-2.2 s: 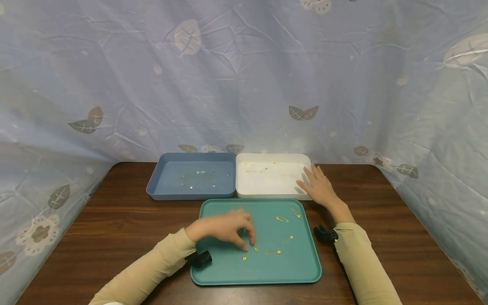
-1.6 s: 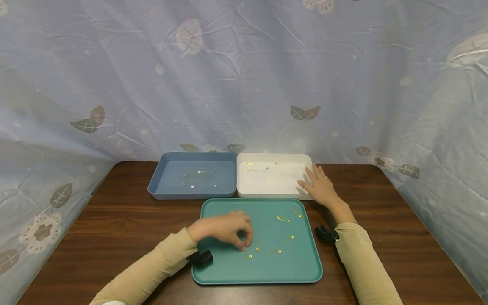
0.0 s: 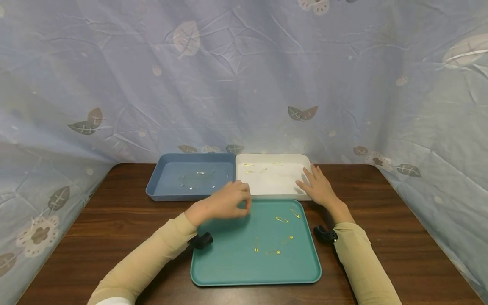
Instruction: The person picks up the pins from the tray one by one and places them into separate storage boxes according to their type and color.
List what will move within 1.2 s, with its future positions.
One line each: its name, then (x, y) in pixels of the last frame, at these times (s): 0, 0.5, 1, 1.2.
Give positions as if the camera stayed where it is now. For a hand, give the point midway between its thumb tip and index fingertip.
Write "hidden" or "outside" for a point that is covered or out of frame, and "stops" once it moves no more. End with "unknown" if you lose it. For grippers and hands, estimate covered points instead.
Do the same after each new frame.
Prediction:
gold safety pin: (252, 213) (259, 191) (265, 174) hidden
left hand: (247, 211) (253, 190) (259, 174) unknown

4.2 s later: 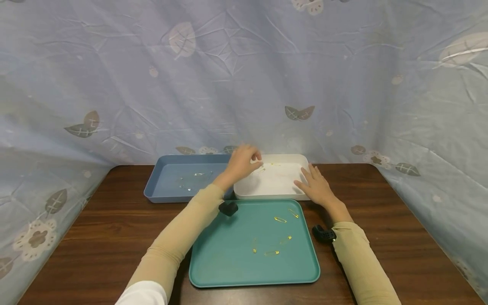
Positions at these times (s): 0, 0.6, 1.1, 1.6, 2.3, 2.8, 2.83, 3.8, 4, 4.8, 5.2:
gold safety pin: (255, 247) (255, 247) (255, 247) (255, 247) (255, 247) (258, 245) (258, 245) (260, 208) (257, 199) (265, 170) (273, 164)
left hand: (260, 162) (257, 179) (258, 200) (260, 225) (255, 241) (253, 241) (253, 241) (255, 206) (252, 196) (260, 169) (268, 162)

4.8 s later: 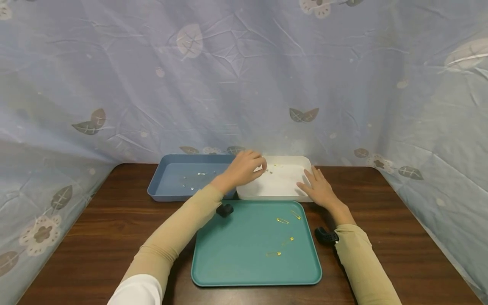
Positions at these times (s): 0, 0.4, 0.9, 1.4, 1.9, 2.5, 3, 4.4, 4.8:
gold safety pin: (268, 171) (277, 165) (283, 163) (282, 164) (280, 165) hidden hidden (275, 170) (275, 170)
left hand: (263, 170) (272, 163) (278, 161) (278, 161) (278, 162) (274, 166) (275, 180) (278, 220) (278, 220)

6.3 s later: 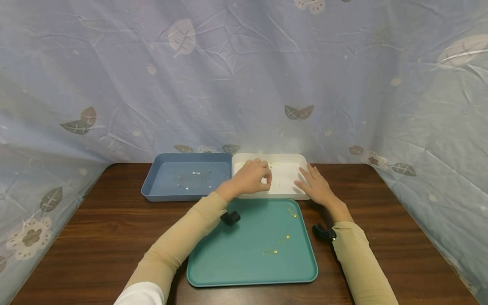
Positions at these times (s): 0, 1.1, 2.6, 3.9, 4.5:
gold safety pin: (274, 187) (280, 165) (283, 176) stops
left hand: (267, 184) (273, 160) (279, 163) (275, 194) (271, 221)

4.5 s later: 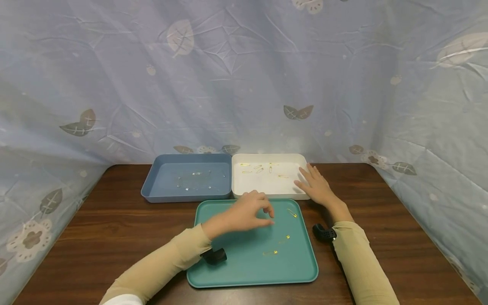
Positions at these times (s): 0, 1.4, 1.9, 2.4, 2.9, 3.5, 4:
gold safety pin: (270, 252) (272, 257) (273, 259) (274, 237) (270, 207) (270, 186) (278, 172)
left hand: (272, 222) (263, 253) (263, 254) (265, 235) (261, 208) (262, 188) (270, 173)

